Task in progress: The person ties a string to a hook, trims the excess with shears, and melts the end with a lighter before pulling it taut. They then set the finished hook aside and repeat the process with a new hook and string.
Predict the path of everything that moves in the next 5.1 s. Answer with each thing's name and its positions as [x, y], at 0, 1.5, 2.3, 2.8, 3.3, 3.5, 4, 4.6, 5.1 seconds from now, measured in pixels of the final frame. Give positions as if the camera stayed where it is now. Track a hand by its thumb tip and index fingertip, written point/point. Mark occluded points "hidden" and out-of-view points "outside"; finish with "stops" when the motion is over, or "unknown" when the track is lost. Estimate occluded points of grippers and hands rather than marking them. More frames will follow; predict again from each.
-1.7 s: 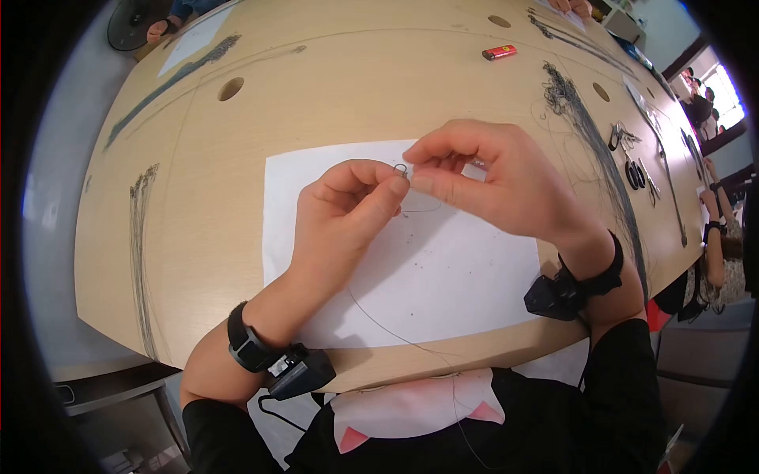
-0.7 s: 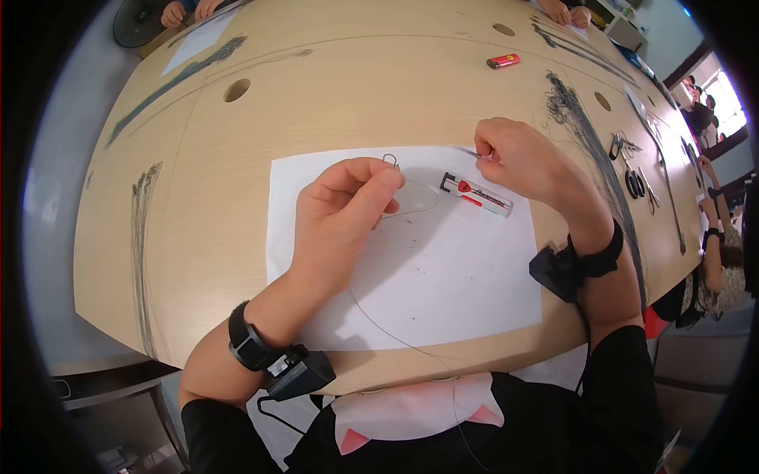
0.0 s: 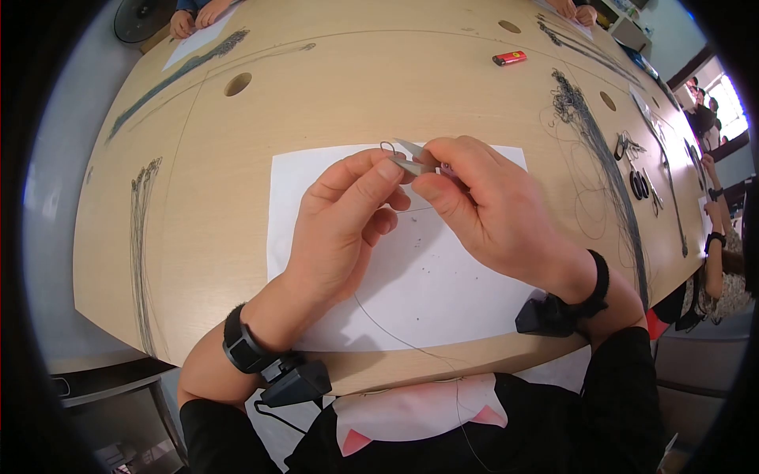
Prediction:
pink thread snips: [436, 166] [431, 170] [430, 170] [429, 171] [433, 164] [434, 162] [438, 155] [463, 167] [468, 163]
fishing hook with string: [389, 149] [386, 150] [386, 150] [386, 151] [385, 150] [384, 151] [391, 153] [412, 167] [423, 180]
left hand: [381, 161]/[397, 161] [385, 156]/[404, 175] [385, 159]/[404, 175] [385, 157]/[405, 172] [385, 159]/[403, 171] [385, 159]/[403, 172] [390, 163]/[403, 171] [408, 183]/[416, 180] [424, 197]/[435, 199]
right hand: [423, 190]/[435, 167] [417, 192]/[430, 170] [418, 190]/[436, 178] [418, 191]/[438, 183] unknown

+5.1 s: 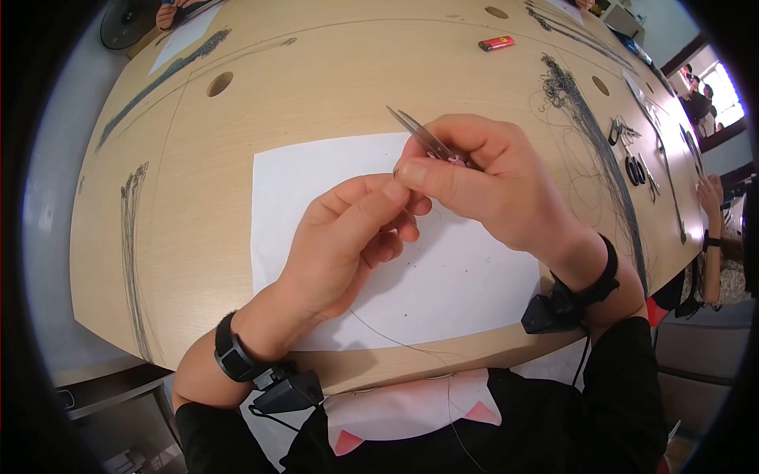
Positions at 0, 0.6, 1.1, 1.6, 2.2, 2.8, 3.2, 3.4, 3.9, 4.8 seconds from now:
pink thread snips: [441, 150] [445, 146] [437, 159] [437, 155] [440, 151] [460, 133] [470, 137] stops
fishing hook with string: [396, 172] [407, 185] [415, 194] [415, 190] [414, 187] [324, 120] [336, 31] hidden hidden [130, 179]
left hand: [398, 190]/[412, 192] [403, 198]/[407, 199] [409, 206]/[412, 199] [405, 204]/[410, 195] [405, 202]/[410, 189] [320, 130]/[338, 128] [312, 59]/[335, 41] unknown
right hand: [414, 169]/[408, 169] [420, 166]/[423, 166] [416, 176]/[422, 178] [414, 170]/[417, 176] [417, 167]/[419, 173] [453, 136]/[467, 127] [437, 168]/[404, 166] [410, 268]/[391, 267] [385, 401]/[380, 383] [385, 352]/[378, 335]

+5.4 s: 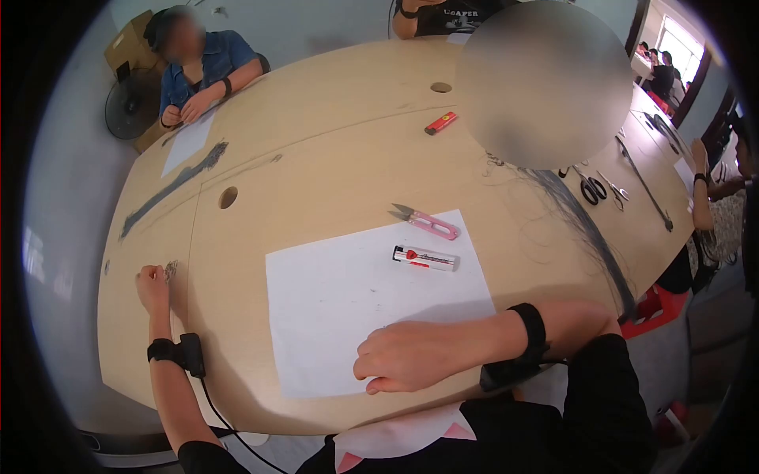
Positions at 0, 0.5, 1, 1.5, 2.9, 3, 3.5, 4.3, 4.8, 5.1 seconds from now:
fishing hook with string: hidden hidden hidden hidden hidden hidden [469, 156] [464, 153] [448, 165] [456, 179]
left hand: [157, 268]/[152, 268] [199, 223]/[196, 214] [297, 243]/[298, 237] [306, 247]/[306, 243] [313, 250]/[313, 248] stops
right hand: [377, 388]/[377, 376] [379, 390]/[378, 377] [368, 379]/[369, 372] [368, 330]/[354, 328] [485, 167]/[492, 167] [485, 161]/[493, 165] [483, 154]/[482, 150] [468, 156]/[474, 154] [457, 167]/[458, 160] [469, 179]/[463, 174]

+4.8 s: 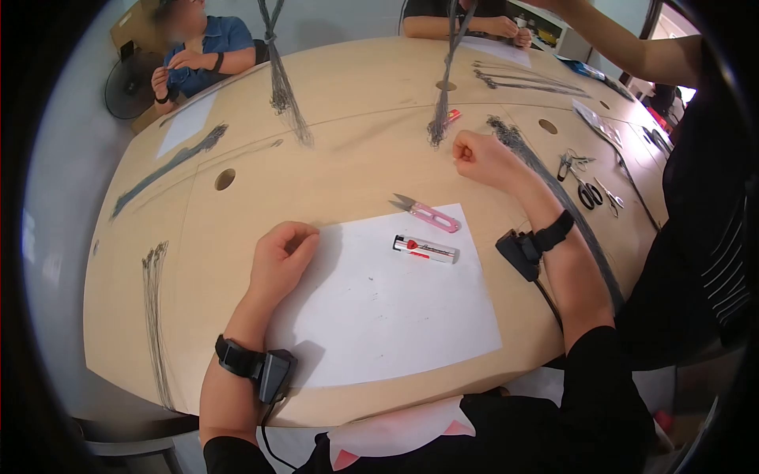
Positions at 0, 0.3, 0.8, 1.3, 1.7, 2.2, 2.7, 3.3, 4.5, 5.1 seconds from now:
fishing hook with string: [452, 159] [460, 173] [461, 168] [448, 150] [361, 262] [360, 255] [353, 249] [360, 252] [354, 256] [278, 211]
left hand: [314, 239]/[314, 237] [313, 238]/[312, 233] [314, 242]/[315, 229] [314, 240]/[314, 228] [370, 277]/[374, 256] [354, 265]/[358, 252] [338, 253]/[347, 245] [349, 261]/[355, 252] [353, 264]/[363, 258] [276, 213]/[287, 213]
right hand: [461, 161]/[462, 155] [473, 174]/[466, 169] [479, 172]/[469, 166] [460, 155]/[456, 144] [378, 258]/[373, 231] [376, 251]/[370, 224] [374, 262]/[373, 252] [380, 252]/[368, 241] [374, 256]/[371, 249] [401, 242]/[396, 232]

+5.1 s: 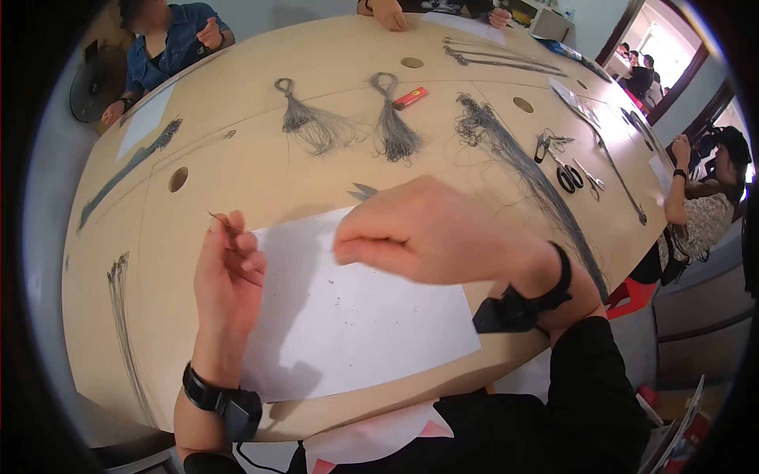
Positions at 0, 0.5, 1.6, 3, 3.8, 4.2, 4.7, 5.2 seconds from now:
pink thread snips: [370, 193] [370, 193] [340, 247] [324, 246] stops
fishing hook with string: [219, 218] [226, 215] [309, 281] [269, 243] [277, 245] stops
left hand: [219, 221]/[230, 220] [222, 224]/[231, 224] [320, 287]/[325, 285] [266, 254]/[285, 249] [273, 258]/[290, 251] unknown
right hand: [354, 253]/[348, 239] [498, 302]/[484, 294] [323, 285]/[327, 271] [315, 276]/[315, 235] [320, 274]/[321, 247] stops

